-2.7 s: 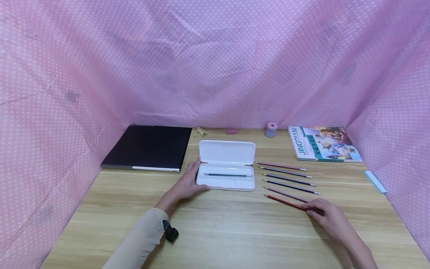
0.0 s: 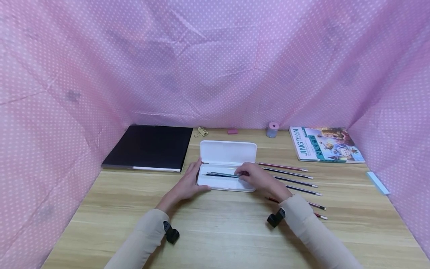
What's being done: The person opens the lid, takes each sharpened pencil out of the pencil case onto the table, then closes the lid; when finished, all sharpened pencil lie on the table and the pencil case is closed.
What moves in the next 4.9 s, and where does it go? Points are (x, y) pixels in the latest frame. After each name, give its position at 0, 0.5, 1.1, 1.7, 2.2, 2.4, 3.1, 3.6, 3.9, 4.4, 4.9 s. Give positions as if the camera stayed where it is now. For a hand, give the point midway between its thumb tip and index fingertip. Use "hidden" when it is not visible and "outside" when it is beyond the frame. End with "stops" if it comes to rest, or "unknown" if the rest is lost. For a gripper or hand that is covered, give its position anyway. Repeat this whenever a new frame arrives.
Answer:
teal pencil: (234, 175) (247, 176) (288, 200) (294, 216) stops
black pencil: (222, 176) (222, 176) (222, 176) (222, 176) (222, 176) (222, 176) (222, 176) (226, 176) (226, 177) (227, 176) (231, 172)
right hand: (236, 177) (256, 180) (298, 205) (304, 222) (304, 222) (296, 212) (244, 182) (235, 177) (235, 178) (235, 178) (239, 176)

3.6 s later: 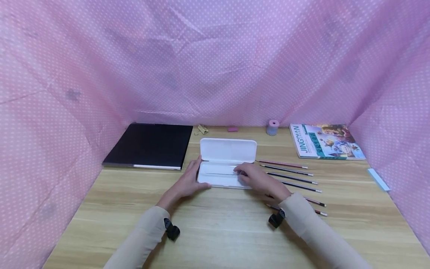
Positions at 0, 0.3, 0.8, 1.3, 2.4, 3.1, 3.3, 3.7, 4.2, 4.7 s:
black pencil: (226, 174) (226, 175) (227, 174) (231, 170) (290, 216) (294, 227) stops
right hand: (235, 175) (235, 176) (235, 176) (239, 174) (300, 223) (307, 235) (306, 235) (306, 234) (291, 199) (266, 164)

